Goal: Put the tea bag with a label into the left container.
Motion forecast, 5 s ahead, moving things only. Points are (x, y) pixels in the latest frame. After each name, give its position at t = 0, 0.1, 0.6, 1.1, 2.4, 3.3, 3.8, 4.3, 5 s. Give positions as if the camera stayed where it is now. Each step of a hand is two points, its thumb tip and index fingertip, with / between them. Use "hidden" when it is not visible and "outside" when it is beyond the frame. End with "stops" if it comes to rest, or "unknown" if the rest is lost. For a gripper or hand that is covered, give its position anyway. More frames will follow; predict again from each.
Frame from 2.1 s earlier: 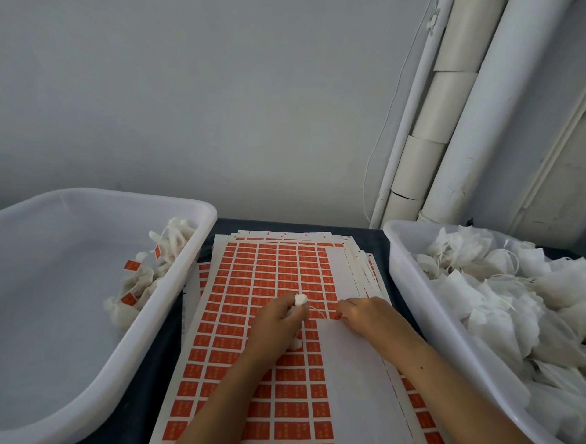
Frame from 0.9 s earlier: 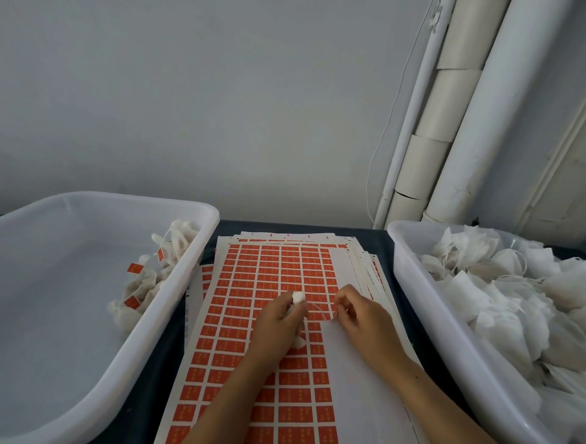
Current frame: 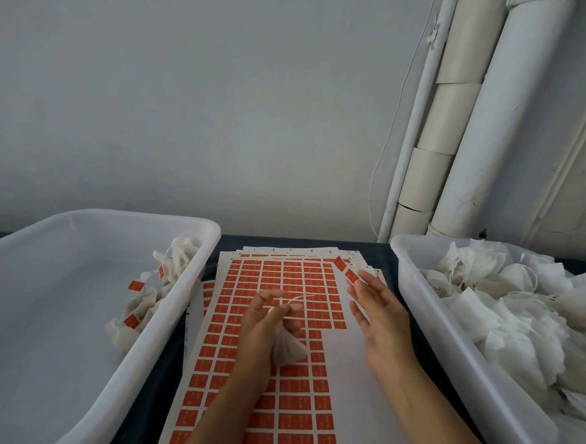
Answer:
white tea bag: (287, 346) (289, 347) (301, 360) (305, 366) (305, 369) (308, 370) (311, 366) (304, 330) (303, 337)
orange label sticker: (346, 270) (343, 272) (351, 288) (321, 315) (319, 317) (320, 319) (320, 311) (326, 315) (332, 326)
left hand: (291, 304)/(289, 297) (290, 306)/(292, 302) (315, 315)/(325, 296) (323, 327)/(332, 294) (326, 330)/(332, 294) (329, 333)/(331, 286) (326, 319)/(325, 320) (321, 332)/(322, 321) (323, 329)/(327, 327)
right hand: (356, 279)/(356, 271) (352, 278)/(349, 273) (359, 288)/(355, 283) (329, 304)/(331, 304) (321, 308)/(331, 306) (321, 305)/(325, 307) (325, 303)/(327, 304) (336, 298)/(330, 303) (325, 315)/(329, 306)

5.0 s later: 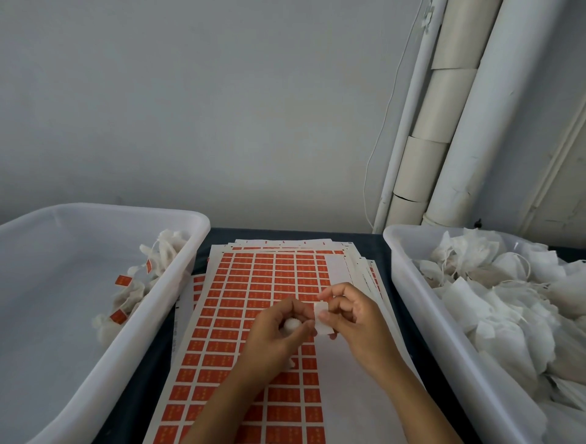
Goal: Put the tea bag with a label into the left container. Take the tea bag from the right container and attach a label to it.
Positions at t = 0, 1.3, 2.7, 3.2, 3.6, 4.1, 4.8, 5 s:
white tea bag: (292, 330) (280, 364) (283, 366) (286, 369) (277, 352) (269, 303) (130, 253) (144, 252)
orange label sticker: (322, 318) (317, 320) (315, 318) (314, 316) (304, 312) (293, 307) hidden hidden
left hand: (313, 321)/(317, 320) (308, 321)/(313, 329) (310, 311)/(320, 332) (309, 306)/(320, 325) (277, 370)/(285, 338) (277, 318)/(268, 319) (143, 283)/(121, 269) (158, 275)/(135, 266)
right hand: (315, 307)/(319, 298) (314, 308)/(314, 312) (312, 307)/(306, 320) (315, 307)/(301, 314) (277, 342)/(282, 335) (274, 309)/(284, 300) (233, 305)/(221, 304) (237, 302)/(224, 303)

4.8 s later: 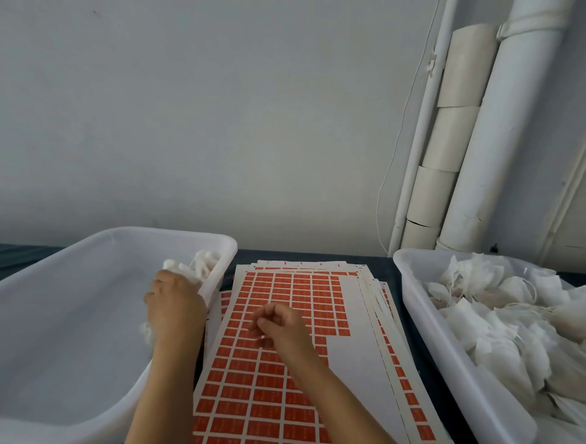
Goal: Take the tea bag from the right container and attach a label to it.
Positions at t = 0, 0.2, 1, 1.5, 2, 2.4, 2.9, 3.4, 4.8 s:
white tea bag: (176, 269) (187, 269) (179, 294) stops
white tea bag: hidden hidden hidden (458, 292) (354, 273) (318, 332) (314, 335) (313, 342) (311, 347)
left hand: (185, 295)/(168, 283) (197, 288)/(179, 280) (331, 291)/(328, 283) (333, 296)/(329, 288) (329, 285)/(323, 270) (333, 323)/(322, 316) (317, 315)/(320, 311) (324, 321)/(329, 327) (313, 315)/(326, 320)
right hand: (257, 316)/(248, 315) (261, 314)/(251, 314) (404, 268)/(396, 270) (450, 300)/(456, 295) (364, 260)/(369, 241) (320, 307)/(323, 304) (330, 313)/(330, 314) (323, 326)/(327, 326) (322, 327)/(321, 329)

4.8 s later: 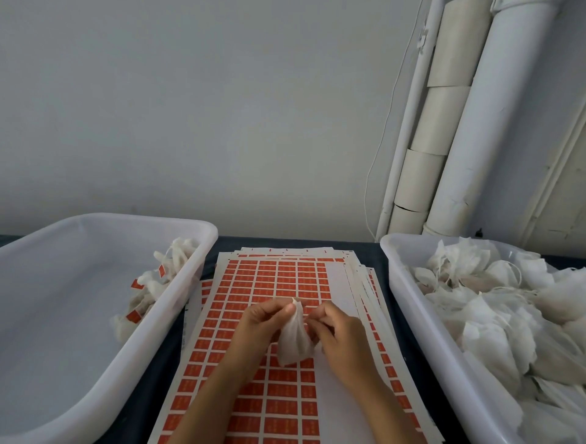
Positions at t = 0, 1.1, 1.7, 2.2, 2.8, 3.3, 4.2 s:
white tea bag: (294, 337) (303, 354) (303, 355) (303, 355) (300, 350) (298, 351) (304, 350)
left hand: (296, 304)/(309, 308) (312, 322)/(310, 311) (306, 328)/(296, 314) (302, 325)/(300, 316) (298, 321)/(300, 317) (300, 325)/(298, 323) (320, 333)/(317, 321)
right hand: (306, 316)/(305, 318) (302, 316)/(310, 320) (306, 314)/(298, 321) (308, 317)/(305, 319) (304, 323)/(300, 326) (303, 328)/(301, 323) (309, 321)/(315, 318)

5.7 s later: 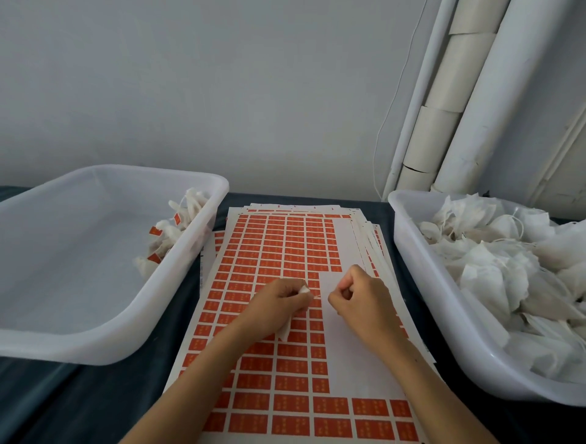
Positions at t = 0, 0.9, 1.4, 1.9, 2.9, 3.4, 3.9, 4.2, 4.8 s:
white tea bag: (289, 319) (305, 299) (280, 319) (280, 323) (280, 323) (279, 325) (280, 326) (279, 325) (300, 340)
left hand: (313, 287)/(308, 307) (317, 270)/(316, 287) (302, 283)/(295, 304) (302, 288)/(298, 310) (301, 288)/(297, 310) (301, 289)/(297, 311) (301, 290)/(299, 312) (303, 291)/(301, 311) (329, 351)/(337, 346)
right hand: (325, 288)/(337, 290) (324, 267)/(332, 266) (319, 344)/(310, 329) (327, 365)/(320, 351) (328, 369)/(320, 353) (332, 365)/(328, 353) (332, 363)/(325, 354) (322, 357)/(318, 344) (335, 327)/(329, 326)

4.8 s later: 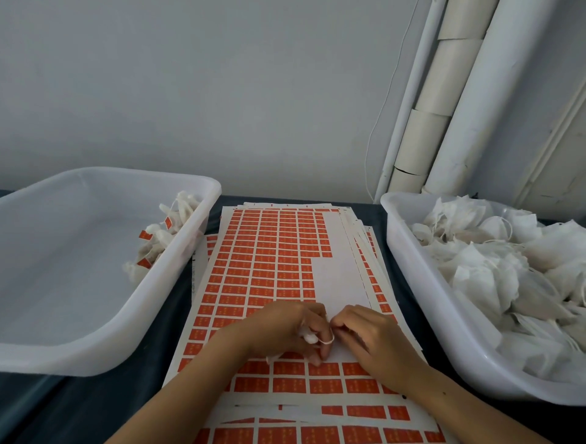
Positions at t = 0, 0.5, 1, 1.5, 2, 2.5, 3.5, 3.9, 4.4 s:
white tea bag: (295, 344) (308, 341) (295, 342) (311, 340) (281, 336) (275, 327) (282, 305) (287, 308) (290, 308)
orange label sticker: (309, 353) (309, 353) (309, 353) (309, 353) (309, 353) (310, 335) (316, 246) (331, 255) (332, 247)
left hand: (324, 354)/(332, 350) (323, 338)/(334, 344) (320, 346)/(332, 348) (321, 336)/(330, 342) (308, 320)/(313, 327) (303, 303)/(304, 305) (305, 264)/(299, 272) (303, 261)/(304, 262) (305, 267)/(314, 249)
right hand: (330, 330)/(324, 329) (335, 327)/(327, 325) (333, 326)/(327, 326) (334, 326)/(330, 326) (321, 341)/(311, 342) (307, 326)/(308, 331) (329, 243)/(320, 243) (341, 241)/(338, 239) (343, 243)/(341, 239)

